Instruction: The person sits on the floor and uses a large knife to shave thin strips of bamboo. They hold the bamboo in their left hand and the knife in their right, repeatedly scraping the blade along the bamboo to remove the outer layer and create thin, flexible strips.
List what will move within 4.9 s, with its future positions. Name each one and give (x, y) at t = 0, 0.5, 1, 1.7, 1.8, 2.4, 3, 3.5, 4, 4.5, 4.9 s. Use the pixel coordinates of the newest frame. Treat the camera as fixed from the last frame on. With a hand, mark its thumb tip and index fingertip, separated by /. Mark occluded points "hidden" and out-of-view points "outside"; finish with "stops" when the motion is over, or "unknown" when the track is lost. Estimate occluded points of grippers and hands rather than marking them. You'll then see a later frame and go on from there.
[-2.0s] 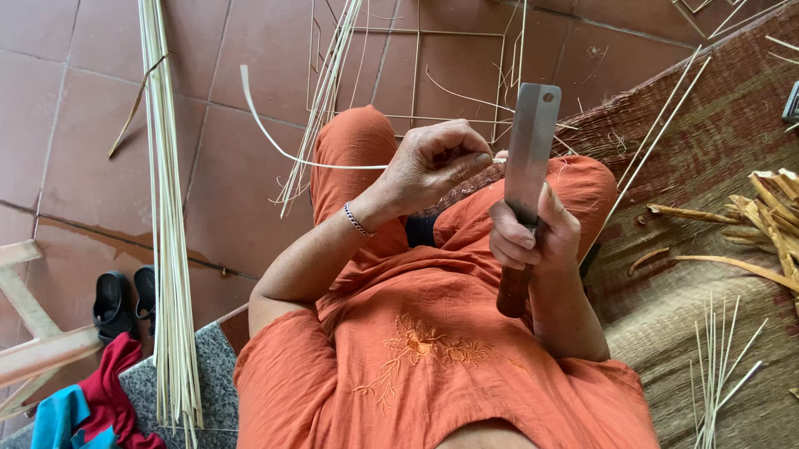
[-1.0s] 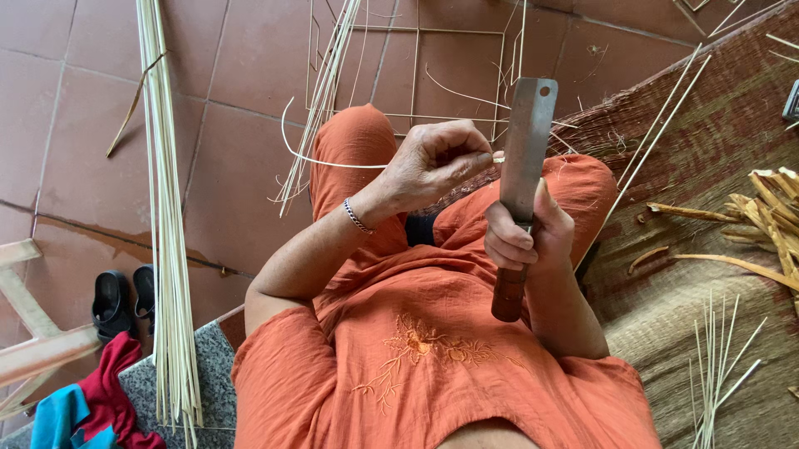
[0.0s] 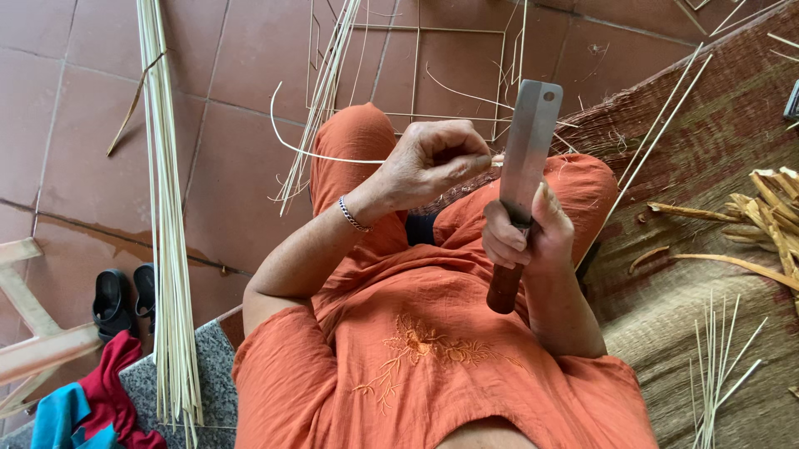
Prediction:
large knife with wooden handle: (518, 197) (516, 199) (512, 191) (522, 184) (522, 187) (527, 185) (530, 176) (534, 173) (533, 170) (524, 172) (536, 157)
thin flexible bamboo strip: (352, 161) (351, 164) (351, 171) (356, 177) (349, 172) (347, 179) (342, 171) (353, 174) (344, 178) (333, 179) (308, 181)
left hand: (482, 162)/(483, 165) (491, 160)/(472, 165) (489, 158)/(478, 160) (486, 162)/(481, 161) (490, 161)/(482, 162) (504, 154)/(491, 163) (496, 157)/(490, 155) (505, 154)/(492, 160) (511, 161)/(503, 125) (530, 163)/(531, 148) (452, 125)/(461, 130)
right hand: (550, 190)/(507, 181) (545, 185)/(499, 173) (544, 176)/(493, 165) (557, 172)/(504, 153) (556, 171)/(501, 160) (564, 164)/(506, 148) (562, 167)/(506, 151) (567, 161)/(509, 150) (564, 154)/(517, 157) (557, 153)/(507, 166) (568, 134)/(525, 140)

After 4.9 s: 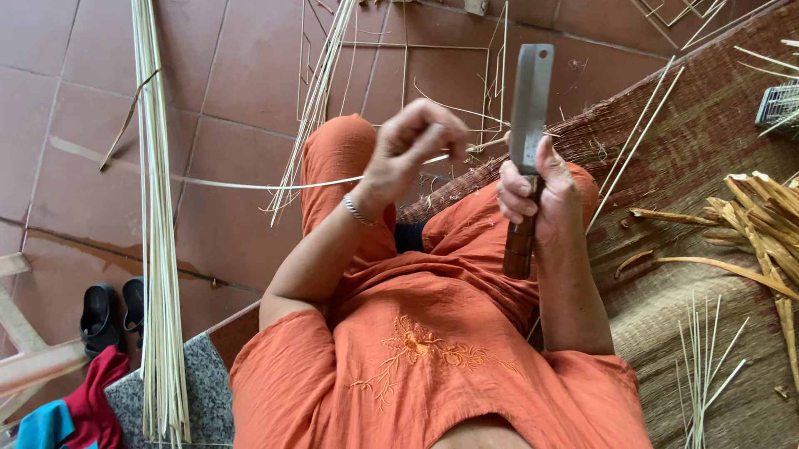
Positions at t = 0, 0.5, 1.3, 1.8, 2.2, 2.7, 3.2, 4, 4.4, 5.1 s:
large knife with wooden handle: (526, 161) (542, 159) (491, 181) (472, 235) (462, 261) (537, 230) (542, 167) (513, 175) (495, 165) (507, 116)
thin flexible bamboo strip: (306, 186) (305, 185) (344, 192) (436, 225) (432, 248) (480, 228) (450, 180) (471, 139) (485, 147) (483, 123)
thin bamboo shaving: (489, 143) (485, 139) (556, 123) (616, 187) (626, 222) (646, 199) (607, 125) (535, 118) (538, 144) (581, 100)
left hand: (444, 130)/(453, 135) (332, 109)/(345, 116) (452, 156)/(453, 145) (430, 213)/(427, 206) (433, 238)/(423, 228) (481, 231)/(451, 220) (450, 185)/(405, 182) (464, 141)/(425, 143) (476, 143)/(440, 145) (462, 105)/(462, 94)
right hand: (555, 139)/(514, 145) (574, 137)/(531, 131) (513, 168)/(481, 177) (516, 255)/(467, 239) (514, 282)/(461, 261) (560, 247)/(559, 209) (568, 155)/(535, 152) (542, 154)/(491, 136) (517, 152)/(480, 155) (515, 89)/(495, 89)

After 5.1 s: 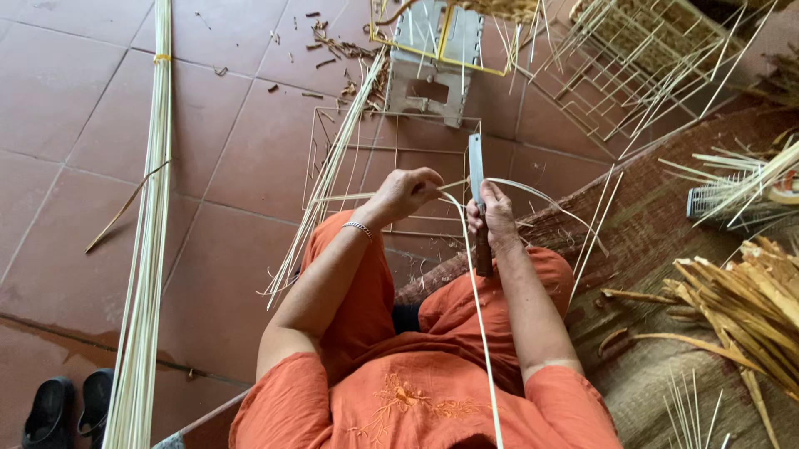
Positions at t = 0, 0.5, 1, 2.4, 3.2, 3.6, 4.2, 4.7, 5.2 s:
large knife with wooden handle: (479, 203) (487, 204) (476, 211) (498, 253) (477, 230) (488, 259) (442, 212) (448, 210) (505, 186)
thin flexible bamboo strip: (459, 208) (452, 211) (546, 181) (456, 342) (489, 295) (460, 154) (486, 166) (469, 170) (487, 174)
thin bamboo shaving: (537, 192) (530, 187) (513, 218) (574, 201) (513, 183) (490, 176) stops
left hand: (442, 193)/(441, 185) (427, 189)/(428, 186) (435, 184)/(438, 181) (426, 296)/(413, 277) (372, 265)/(379, 255) (374, 219)/(380, 213) (379, 243)/(383, 231) (380, 245)/(380, 240) (318, 261)/(317, 259)
right hand: (484, 182)/(468, 183) (496, 176)/(482, 176) (497, 187)/(464, 189) (518, 255)/(466, 238) (483, 206)/(466, 206) (484, 246)/(461, 217) (443, 212)/(435, 196) (447, 207)/(439, 197) (506, 180)/(497, 168)

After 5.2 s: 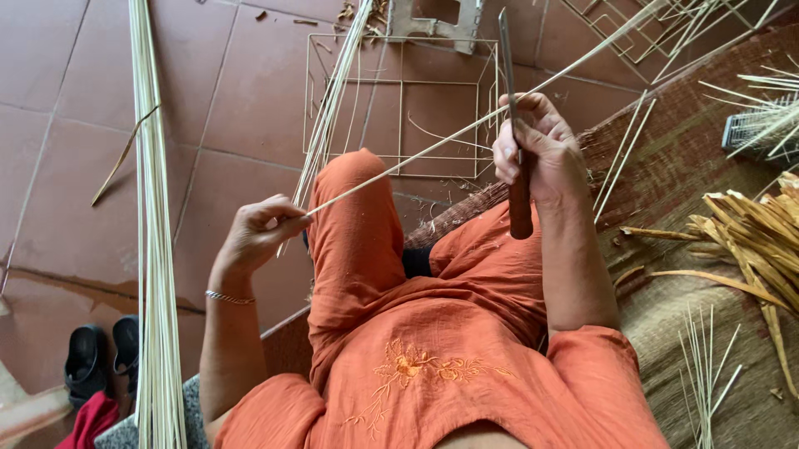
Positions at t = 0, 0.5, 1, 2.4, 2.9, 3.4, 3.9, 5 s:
large knife with wooden handle: (514, 128) (474, 152) (550, 119) (419, 171) (426, 171) (470, 158) (546, 136) (432, 159)
thin flexible bamboo strip: (493, 115) (485, 120) (437, 151) (419, 144) (398, 165) (380, 172) (352, 155) (469, 102)
left hand: (310, 222)/(309, 220) (357, 212)/(358, 203) (293, 220)/(297, 212) (359, 180)/(350, 169) (363, 192)/(359, 187) (320, 210)/(316, 206) (297, 206)/(298, 206) (362, 179)/(358, 178)
right hand: (516, 121)/(505, 107) (477, 142)/(474, 133) (562, 105)/(548, 97) (420, 168)/(398, 147) (429, 166)/(407, 152) (472, 129)/(450, 115) (555, 86)/(535, 75) (431, 157)/(423, 140)

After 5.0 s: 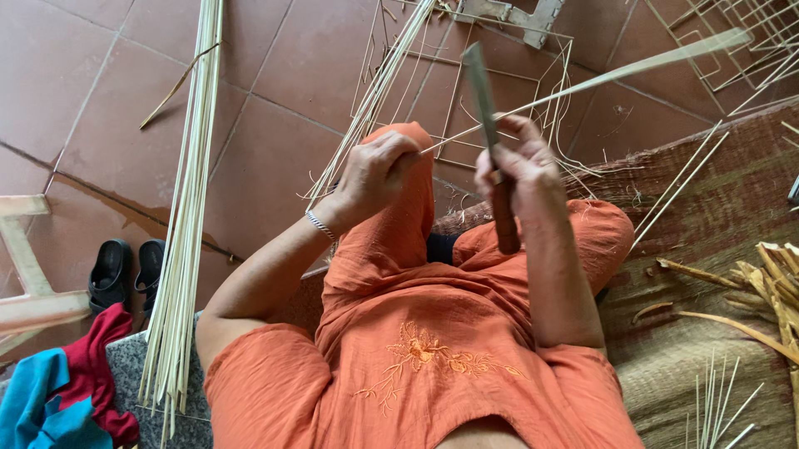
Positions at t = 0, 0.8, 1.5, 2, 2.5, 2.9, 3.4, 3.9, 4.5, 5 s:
large knife with wooden handle: (493, 150) (578, 123) (506, 109) (537, 115) (674, 211) (665, 226) (733, 237) (786, 226) outside (793, 88)
thin flexible bamboo strip: (549, 99) (345, 54) hidden hidden hidden hidden hidden hidden hidden hidden
small bunch of shaved bamboo strips: (380, 85) (380, 85) outside outside (307, 19) (364, 35) (438, 62) (443, 86) (459, 80) (443, 76)
straight bamboo stick: (674, 183) (674, 183) (674, 183) (674, 183) (674, 183) (670, 221) (690, 229) (747, 197) (701, 129) (670, 51)
left hand: (417, 154)/(414, 152) (309, 107)/(311, 110) (384, 24)/outside (342, 36)/(348, 41) (309, 35)/(313, 46) (379, 52)/(383, 55) (452, 60)/(450, 58) (452, 78)/(450, 80) (487, 56)/(489, 35) (518, 83)/(526, 77)
right hand: (493, 148)/(489, 128) (587, 112)/(585, 95) (510, 91)/(511, 81) (536, 98)/(542, 81) (661, 204)/(677, 207) (663, 230)/(662, 235) (696, 221)/(703, 224) (737, 199)/(742, 207) outside outside

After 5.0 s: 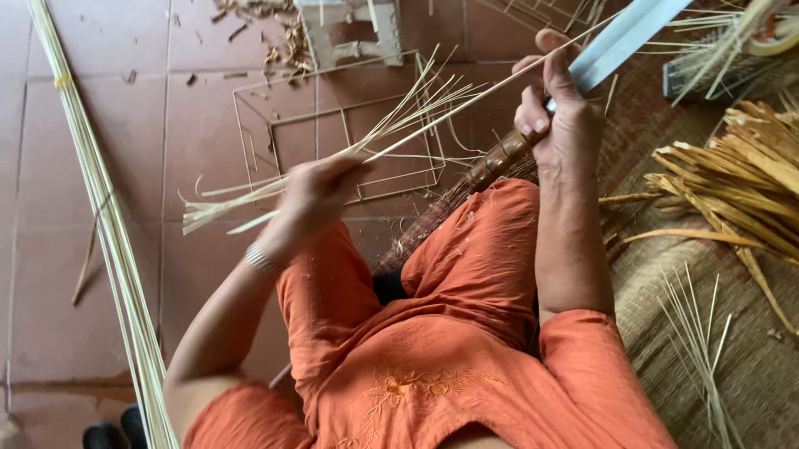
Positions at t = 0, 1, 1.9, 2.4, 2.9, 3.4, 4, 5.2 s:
large knife with wooden handle: (559, 97) (413, 174) (388, 235) (388, 238) (392, 241) (392, 239) (388, 238) (408, 220)
straight bamboo stick: (462, 106) (208, 274) (237, 267) (234, 268) (236, 266) (233, 268) (202, 270) (243, 264)
left hand: (367, 177)/(372, 166) (337, 195)/(336, 190) (347, 217)/(345, 215) (344, 222)/(348, 218) (344, 228)/(353, 223) (349, 227)/(356, 226) (352, 229)/(352, 225) (346, 230)/(345, 221)
right hand: (569, 54)/(550, 45) (412, 151)/(383, 149) (397, 218)/(354, 201) (402, 219)/(358, 211) (407, 225)/(362, 221) (407, 226)/(364, 212) (400, 221)/(362, 212) (419, 213)/(368, 202)

